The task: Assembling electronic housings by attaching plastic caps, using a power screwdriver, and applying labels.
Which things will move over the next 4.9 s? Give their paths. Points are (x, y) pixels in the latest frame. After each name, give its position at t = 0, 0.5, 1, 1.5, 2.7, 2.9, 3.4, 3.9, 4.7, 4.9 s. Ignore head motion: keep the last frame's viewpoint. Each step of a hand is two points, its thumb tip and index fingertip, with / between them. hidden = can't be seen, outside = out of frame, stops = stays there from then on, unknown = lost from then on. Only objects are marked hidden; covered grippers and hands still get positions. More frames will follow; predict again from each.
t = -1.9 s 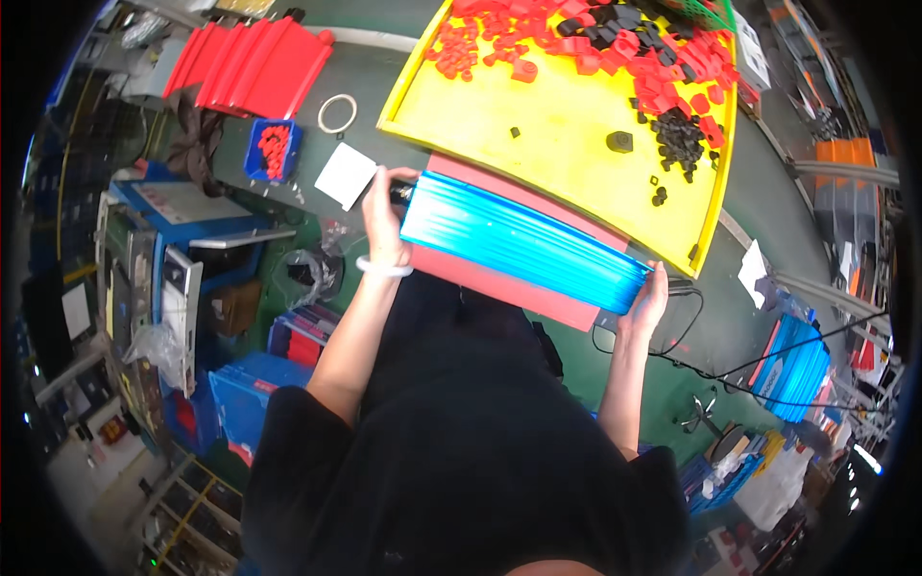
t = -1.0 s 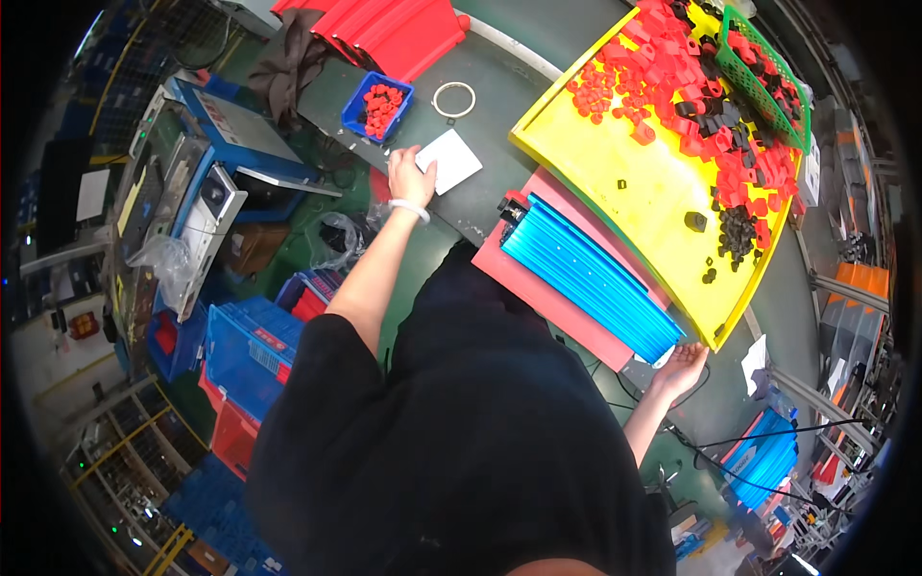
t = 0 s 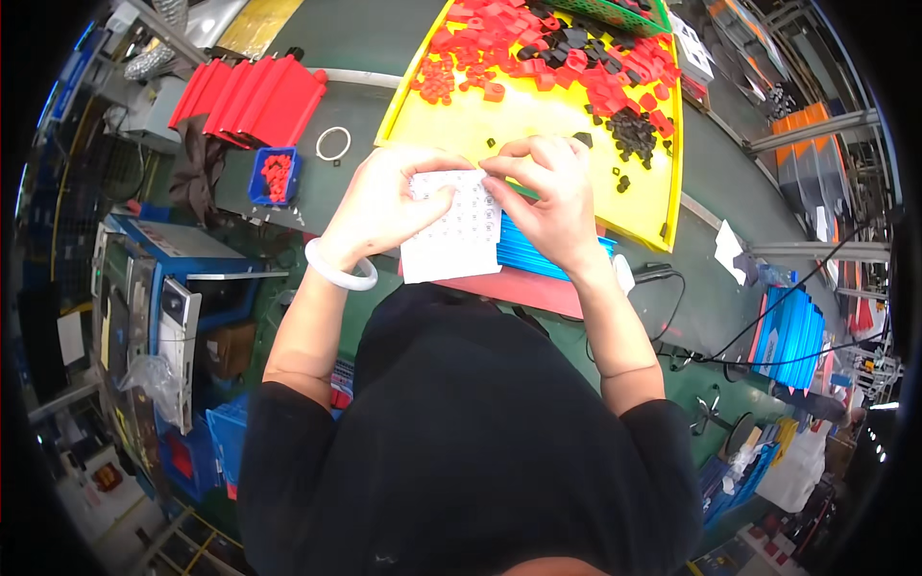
blue ribbed metal housing: (530, 251) (530, 251) (530, 251) (530, 251) (530, 251) (530, 251) (530, 251) (530, 251) (507, 240) (495, 238)
white label sheet: (451, 226) (497, 260) (508, 269) (504, 258) (459, 217) (436, 219) (434, 216) (433, 217) (393, 194) (353, 174)
small round sticker: hidden hidden hidden (541, 207) (652, 241) (607, 264) (600, 265) (598, 265) hidden hidden
left hand: (449, 189)/(459, 171) (515, 211)/(510, 202) (525, 217)/(522, 213) (523, 209)/(517, 204) (460, 165)/(457, 162) (429, 158)/(432, 156) (425, 157)/(430, 154) (424, 157)/(430, 155) (382, 135)/(389, 132) (335, 126)/(340, 122)
right hand: (497, 185)/(496, 166) (548, 217)/(552, 211) (559, 231)/(562, 226) (555, 224)/(558, 212) (644, 243)/(646, 240) (608, 266)/(607, 263) (601, 267)/(601, 265) stops

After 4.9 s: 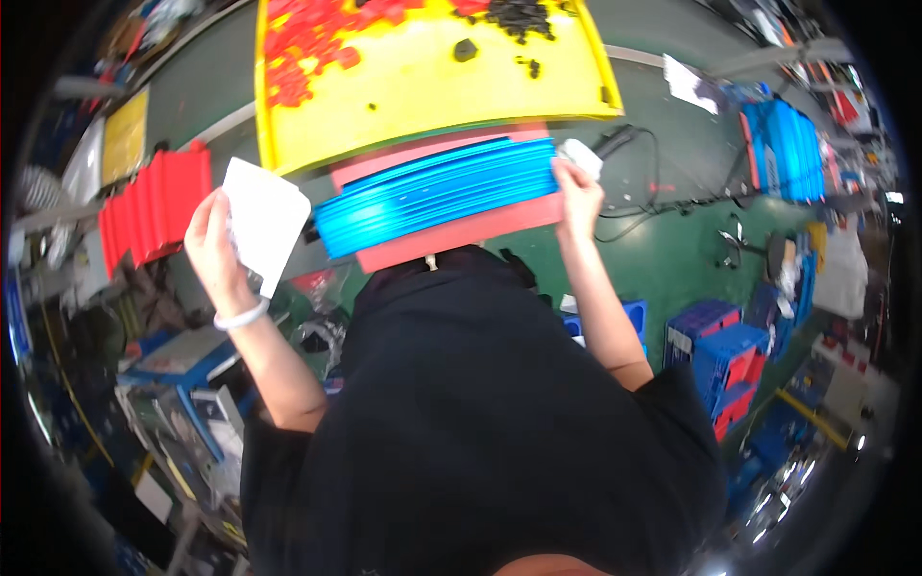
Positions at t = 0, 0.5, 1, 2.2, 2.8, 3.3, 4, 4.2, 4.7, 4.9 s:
blue ribbed metal housing: (432, 192) (429, 196) (433, 194) (427, 188) (603, 274) (726, 337) (782, 317) (798, 299) (826, 269) (835, 259)
white label sheet: (264, 223) (271, 244) (277, 226) (277, 226) (277, 226) hidden hidden hidden hidden hidden
small round sticker: hidden hidden hidden hidden (644, 306) (709, 390) (771, 379) (789, 355) (823, 318) (832, 308)
left hand: (218, 199)/(222, 190) (247, 247)/(245, 242) (271, 234)/(293, 208) (252, 201)/(281, 182) (461, 134)/(473, 152) (710, 205)/(699, 221) (787, 237)/(779, 249) (799, 225)/(793, 237) (828, 204)/(822, 216) (839, 198)/(835, 207)
right hand: (554, 163)/(555, 160) (585, 157)/(574, 151) (577, 151)/(571, 146) (541, 142)/(520, 146) (658, 297)/(648, 296) (710, 384)/(710, 380) (758, 383)/(756, 378) (778, 358)/(776, 353) (811, 323)/(810, 318) (821, 316)/(820, 308)

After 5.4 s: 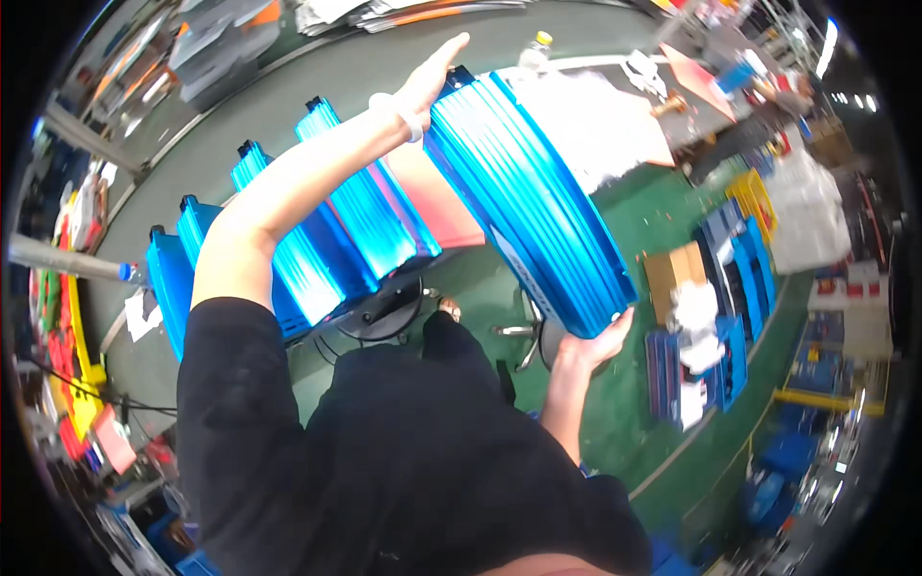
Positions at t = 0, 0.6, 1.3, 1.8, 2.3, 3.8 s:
blue ribbed metal housing: (533, 202) (461, 153) (449, 159) (445, 161) (445, 161) hidden
small round sticker: (615, 317) (529, 232) (511, 231) hidden hidden hidden
left hand: (463, 39)/(474, 66) (413, 34)/(421, 66) (407, 45)/(389, 64) (192, 487)/(166, 402) outside unknown
right hand: (632, 308)/(618, 290) (546, 230)/(531, 223) (533, 225)/(524, 222) (554, 212)/(547, 212) (372, 326)/(371, 332) (215, 450)/(221, 451)

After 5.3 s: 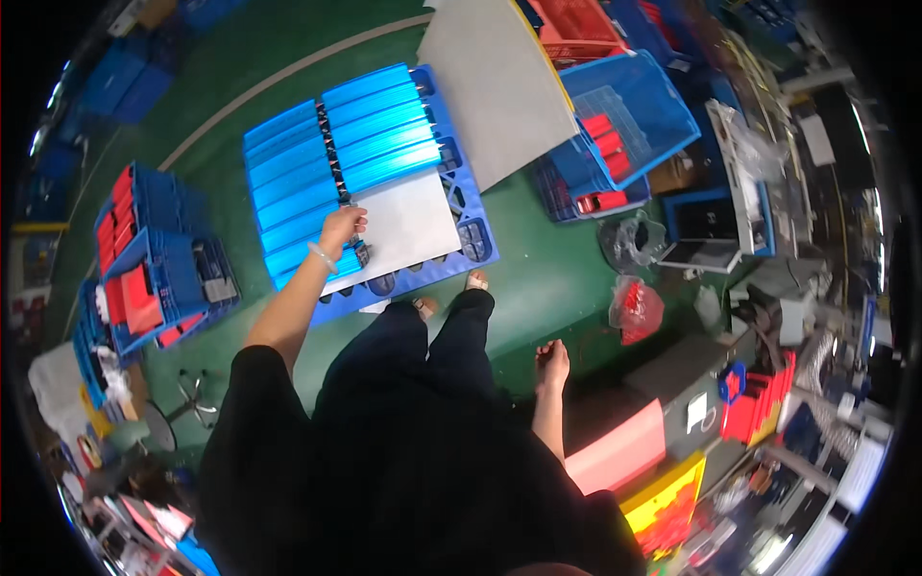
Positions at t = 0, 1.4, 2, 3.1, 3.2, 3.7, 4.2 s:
blue ribbed metal housing: (392, 167) (392, 172) (398, 189) (535, 282) (573, 302) (664, 472) (614, 502)
left hand: (362, 210)/(365, 215) (406, 147)/(395, 148) (421, 175)/(408, 175) (512, 241)/(503, 228) (575, 245)/(548, 235) (705, 415)/(691, 404) (680, 488)/(672, 480)
right hand: (559, 339)/(550, 343) (515, 327)/(509, 334) (507, 323)/(500, 330) (569, 267)/(563, 254) (613, 301)/(606, 287) (643, 513)/(644, 500) (545, 536)/(550, 530)

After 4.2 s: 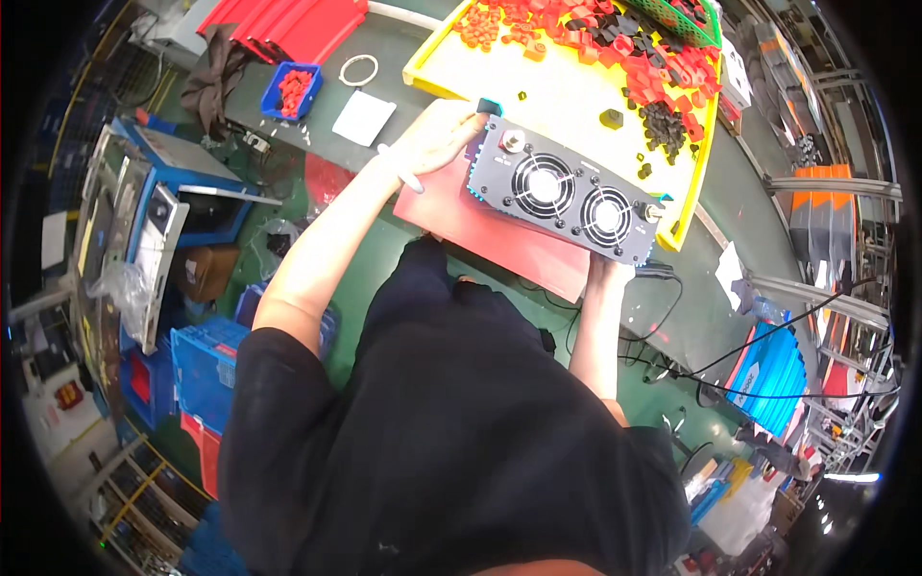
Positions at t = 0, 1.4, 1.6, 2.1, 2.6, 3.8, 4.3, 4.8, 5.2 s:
blue ribbed metal housing: (562, 194) (548, 141) (546, 146) (547, 137) stops
black plastic cap: (611, 118) (611, 118) (607, 122) (625, 125) (621, 157) hidden hidden hidden hidden
red plastic cap: (534, 50) (534, 50) (534, 50) (534, 50) (532, 57) (511, 29) (546, 37) stops
left hand: (488, 121)/(483, 127) (450, 72)/(479, 73) (442, 66)/(475, 71) (504, 49)/(505, 42) (523, 73)/(535, 45) (507, 35)/(504, 17) (540, 47)/(543, 26) (536, 54)/(541, 29) (535, 55)/(541, 30)
right hand: (642, 220)/(631, 204) (620, 142)/(630, 123) (600, 136)/(604, 116) (619, 135)/(626, 122) (615, 162)/(624, 151) (531, 89)/(522, 57) (517, 93)/(516, 45) (523, 97)/(517, 40) (520, 103)/(514, 45)

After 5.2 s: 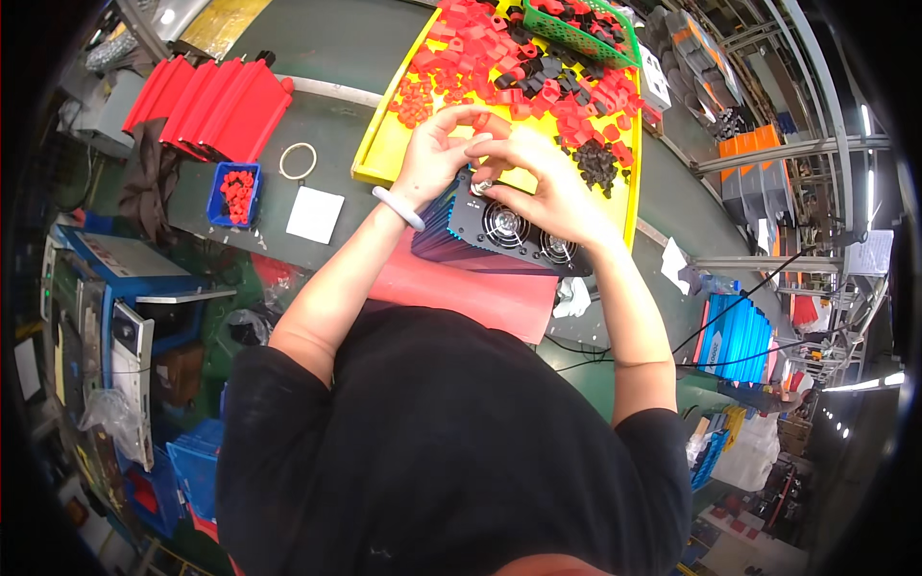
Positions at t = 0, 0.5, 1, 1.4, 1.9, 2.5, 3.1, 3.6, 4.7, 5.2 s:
white wiping cloth: (572, 298) (572, 298) (572, 298) (570, 297) (569, 297) (671, 252) (538, 193) (553, 199) (619, 172) (594, 198)
left hand: (482, 142)/(484, 112) (481, 140)/(484, 112) (478, 134)/(475, 107) (477, 132)/(472, 105) (466, 132)/(461, 106) (467, 130)/(460, 104) (476, 138)/(469, 111) unknown
right hand: (484, 212)/(473, 155) (477, 196)/(469, 160) (484, 193)/(472, 161) (476, 184)/(474, 145) (571, 294)/(586, 298) (668, 239)/(674, 228) (571, 213)/(533, 191) (582, 209)/(543, 199) (627, 188)/(599, 179) (617, 212)/(588, 200)

